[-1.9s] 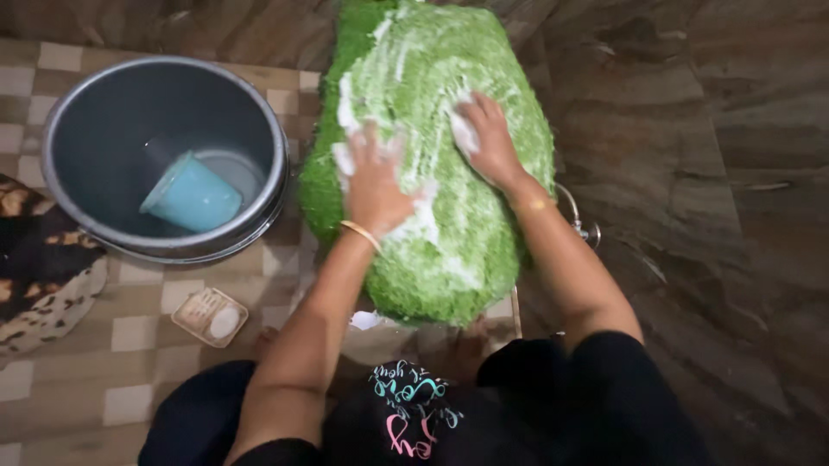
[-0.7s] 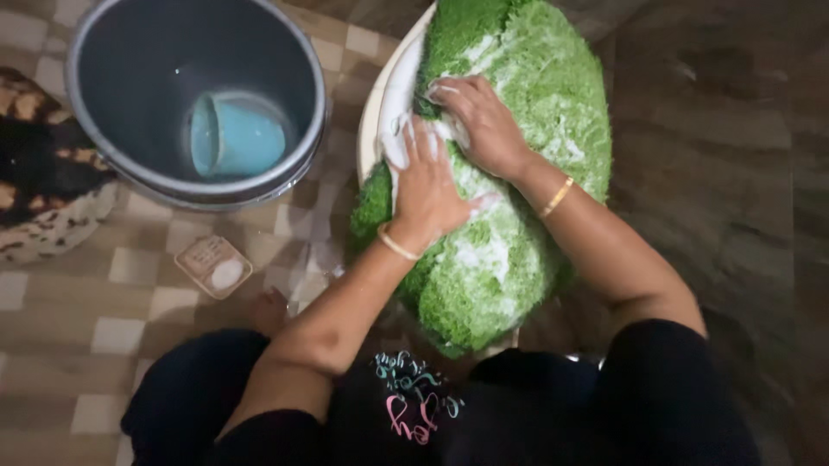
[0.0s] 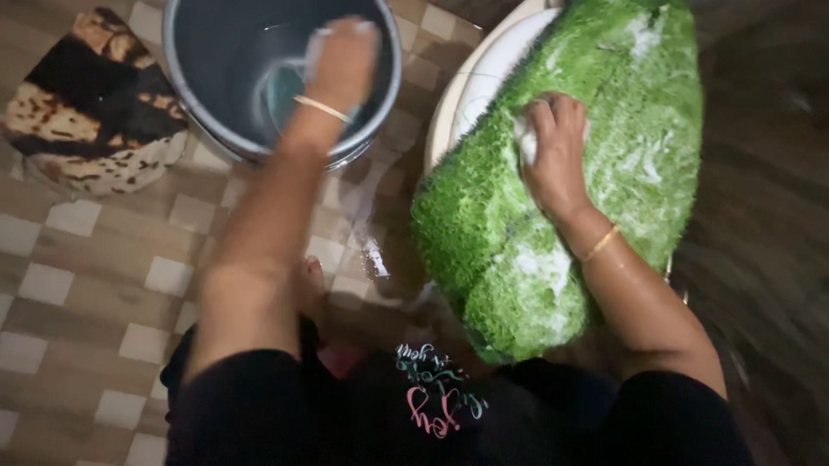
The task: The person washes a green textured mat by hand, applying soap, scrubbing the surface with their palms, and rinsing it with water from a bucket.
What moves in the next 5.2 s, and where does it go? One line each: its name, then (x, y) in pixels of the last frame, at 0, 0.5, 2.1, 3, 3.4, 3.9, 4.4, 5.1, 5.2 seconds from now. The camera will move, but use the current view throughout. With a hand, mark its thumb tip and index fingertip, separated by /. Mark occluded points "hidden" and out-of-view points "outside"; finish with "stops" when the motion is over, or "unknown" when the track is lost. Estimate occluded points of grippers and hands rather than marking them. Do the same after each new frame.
green artificial grass mat: (563, 181) (573, 168) (548, 185) (543, 163) (538, 166) (545, 174) (552, 169) (544, 173) (542, 173)
light blue plastic mug: (288, 97) (315, 106) outside (312, 83) stops
pale green soap bar: (530, 140) (540, 153) (482, 184) (527, 79) outside (559, 53) (513, 151) (596, 159) (639, 108)
left hand: (366, 55)/(369, 52) (325, 94)/(323, 91) outside (492, 104)/(488, 53) (489, 103)/(493, 55) (486, 106)/(485, 49) (484, 102)/(490, 42) (509, 106)/(523, 78) (510, 105)/(525, 76)
right hand: (522, 140)/(522, 114) (532, 143)/(530, 120) (475, 201)/(473, 193) (522, 105)/(525, 82) outside (544, 63)/(561, 36) (510, 160)/(514, 146) (586, 152)/(602, 146) (618, 111)/(645, 94)

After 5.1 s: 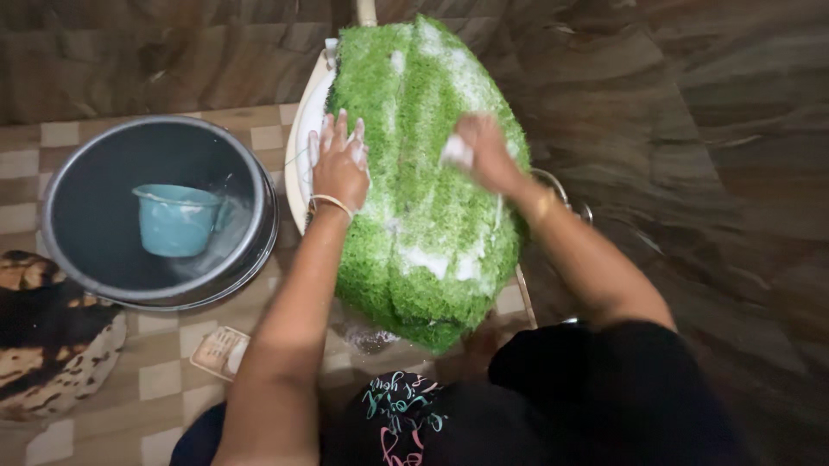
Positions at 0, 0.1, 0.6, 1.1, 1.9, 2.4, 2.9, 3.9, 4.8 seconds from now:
green artificial grass mat: (425, 184) (425, 184) (427, 184) (427, 180) (478, 173) (426, 231) (405, 186) (403, 174) (404, 169)
pale green soap bar: (457, 150) (466, 94) (472, 217) (399, 320) (501, 273) (474, 243) (417, 171) (359, 127) (448, 172)
left hand: (362, 149)/(361, 122) (363, 148)/(362, 120) (364, 150)/(360, 122) (376, 133)/(366, 131) (552, 18)/(521, 16) (506, 154)/(463, 156) (428, 221)/(396, 171) (424, 194)/(403, 188) (408, 180)/(374, 155)
right hand: (447, 150)/(455, 139) (453, 105)/(463, 82) (457, 224)/(463, 207) (403, 301)/(395, 304) (496, 267)/(498, 255) (464, 247)/(466, 228) (413, 182)/(415, 155) (362, 132)/(356, 109) (451, 162)/(450, 144)

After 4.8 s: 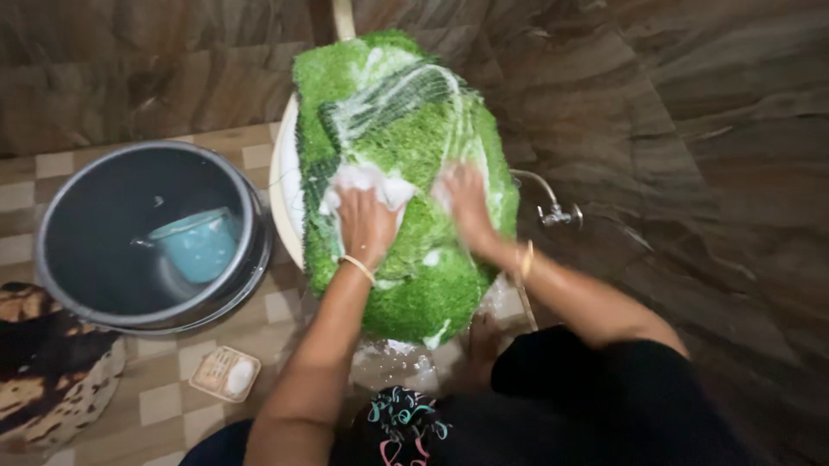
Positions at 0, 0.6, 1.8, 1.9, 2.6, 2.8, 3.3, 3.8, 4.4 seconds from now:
green artificial grass mat: (404, 188) (412, 189) (398, 210) (400, 216) (410, 221) (415, 223) (416, 217) (409, 210) (406, 192)
pale green soap bar: (446, 190) (458, 218) (412, 301) (430, 265) (503, 249) (443, 281) (502, 265) (483, 242) (508, 155)
left hand: (409, 198)/(376, 174) (412, 186)/(385, 145) (395, 242)/(370, 209) (396, 245)/(379, 208) (395, 256)/(368, 228) (415, 271)/(385, 238) (412, 317)/(404, 270) (420, 285)/(379, 240) (428, 206)/(416, 198)
right hand: (448, 181)/(448, 163) (458, 216)/(460, 192) (425, 291)/(422, 275) (420, 267)/(430, 248) (486, 239)/(492, 230) (450, 274)/(450, 264) (490, 255)/(491, 251) (460, 246)/(471, 233) (481, 169)/(483, 157)

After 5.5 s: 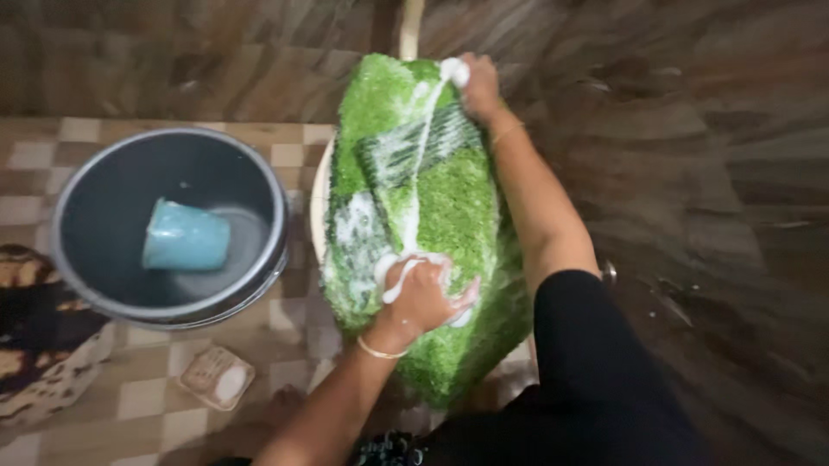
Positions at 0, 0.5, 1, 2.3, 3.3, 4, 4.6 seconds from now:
green artificial grass mat: (421, 223) (421, 218) (430, 224) (465, 230) (440, 230) stops
pale green soap bar: (456, 73) (394, 83) (519, 149) (569, 273) (604, 300) stops
left hand: (476, 282)/(444, 278) (470, 267)/(443, 269) (460, 269)/(437, 272) (474, 258)/(463, 237) (465, 306)/(447, 227) (463, 315)/(448, 239) (461, 310)/(456, 243)
right hand: (443, 80)/(443, 68) (390, 90)/(386, 85) (513, 156)/(513, 144) (562, 267)/(569, 250) (454, 212)/(458, 172) (465, 148)/(472, 120) (475, 136)/(487, 114)

